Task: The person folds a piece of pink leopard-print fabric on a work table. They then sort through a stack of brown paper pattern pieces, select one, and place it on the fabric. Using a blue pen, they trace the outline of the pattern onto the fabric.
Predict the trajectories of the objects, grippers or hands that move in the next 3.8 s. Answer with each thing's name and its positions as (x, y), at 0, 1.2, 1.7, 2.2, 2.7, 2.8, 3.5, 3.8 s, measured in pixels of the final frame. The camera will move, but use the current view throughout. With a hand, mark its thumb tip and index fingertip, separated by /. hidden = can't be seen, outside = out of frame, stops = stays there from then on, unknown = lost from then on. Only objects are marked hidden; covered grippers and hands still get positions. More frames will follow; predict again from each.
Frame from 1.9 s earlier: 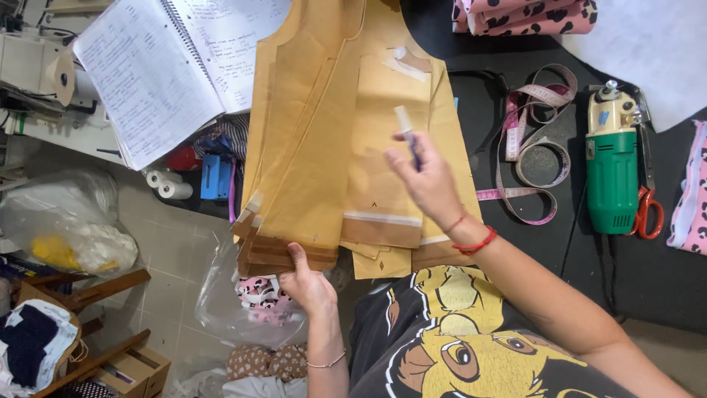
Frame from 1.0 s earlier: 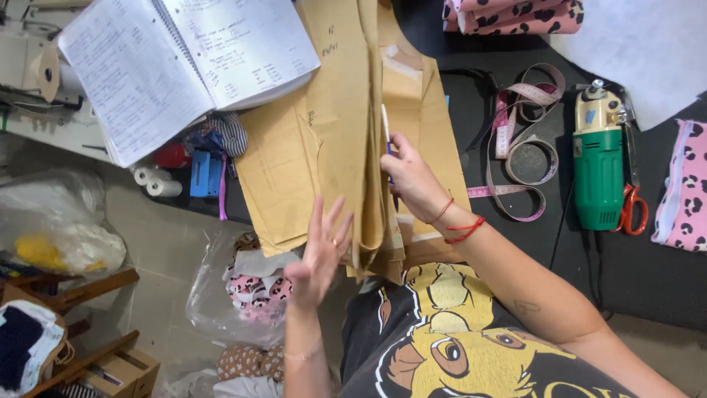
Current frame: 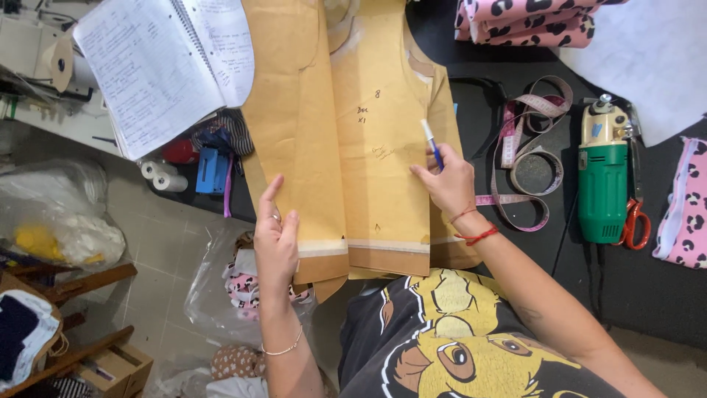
blue pen with white cap: (436, 153) outside outside outside outside outside outside outside
stack of brown paper patterns: (296, 144) (380, 175) stops
brown paper pattern piece: (381, 149) outside outside outside outside outside outside outside
brown paper pattern piece: hidden outside outside outside (632, 123) stops
left hand: (283, 221)/(255, 176) outside outside (687, 164)/(697, 134) outside outside outside outside
right hand: (414, 169)/(426, 154) outside outside outside outside outside outside outside

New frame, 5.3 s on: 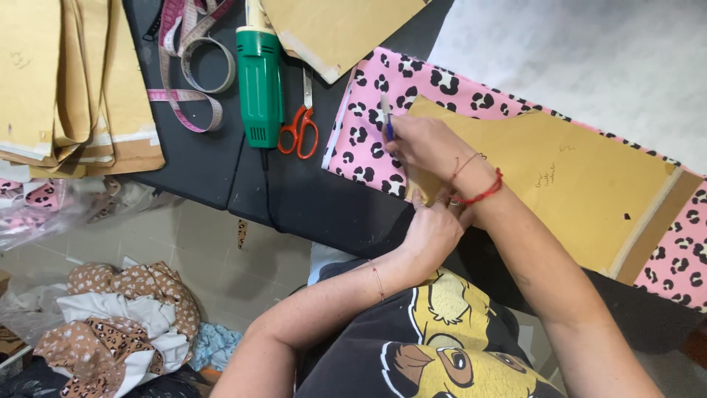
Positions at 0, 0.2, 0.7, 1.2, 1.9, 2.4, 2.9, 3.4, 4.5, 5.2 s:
blue pen with white cap: (389, 124) (401, 128) (561, 207) (472, 199) (361, 191) (383, 209) (657, 309) outside outside outside
pink and white measuring tape: (193, 57) (193, 57) (193, 57) (192, 48) (206, 50) (236, 57) (444, 135) (554, 160) (545, 168) (539, 168)
left hand: (461, 219)/(472, 208) (463, 218)/(474, 209) (409, 184)/(422, 178) (150, 108)/(119, 85) (206, 113)/(207, 104) (311, 178)/(307, 132) (608, 259)/(636, 247) outside/(698, 264) (674, 250)/(693, 255) (673, 250)/(691, 255)
right hand: (382, 149)/(392, 140) (387, 144)/(396, 136) (532, 188)/(537, 189) (434, 181)/(439, 180) (339, 166)/(333, 157) (352, 188)/(362, 176) (620, 271)/(643, 261) outside outside outside

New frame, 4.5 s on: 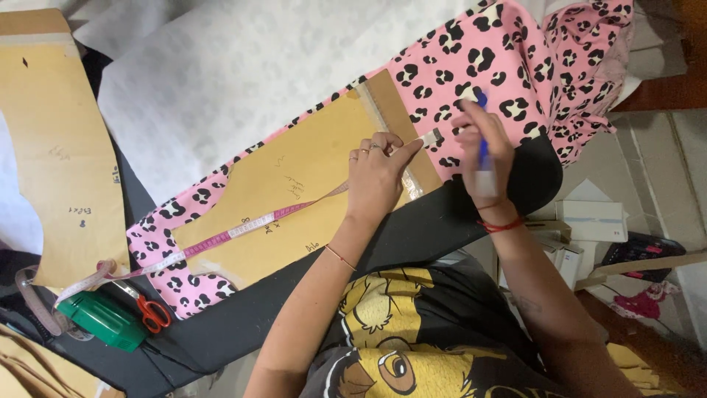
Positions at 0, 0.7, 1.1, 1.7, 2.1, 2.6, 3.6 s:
blue pen with white cap: (483, 142) (474, 168) (473, 181) (506, 152) (517, 142) (443, 95) (451, 237)
pink and white measuring tape: (204, 244) (207, 244) (205, 247) (209, 238) (209, 238) (209, 238) (181, 267)
left hand: (402, 155)/(419, 144) (405, 154)/(422, 142) (416, 194)/(414, 182) (432, 200)/(414, 127) (433, 199)/(417, 125) (430, 157)/(412, 79) (364, 238)/(357, 220)
right hand: (459, 127)/(459, 108) (450, 144)/(448, 140) (443, 170)/(449, 168) (483, 135)/(488, 131) (505, 123)/(498, 116) (424, 87)/(424, 71) (451, 242)/(456, 236)

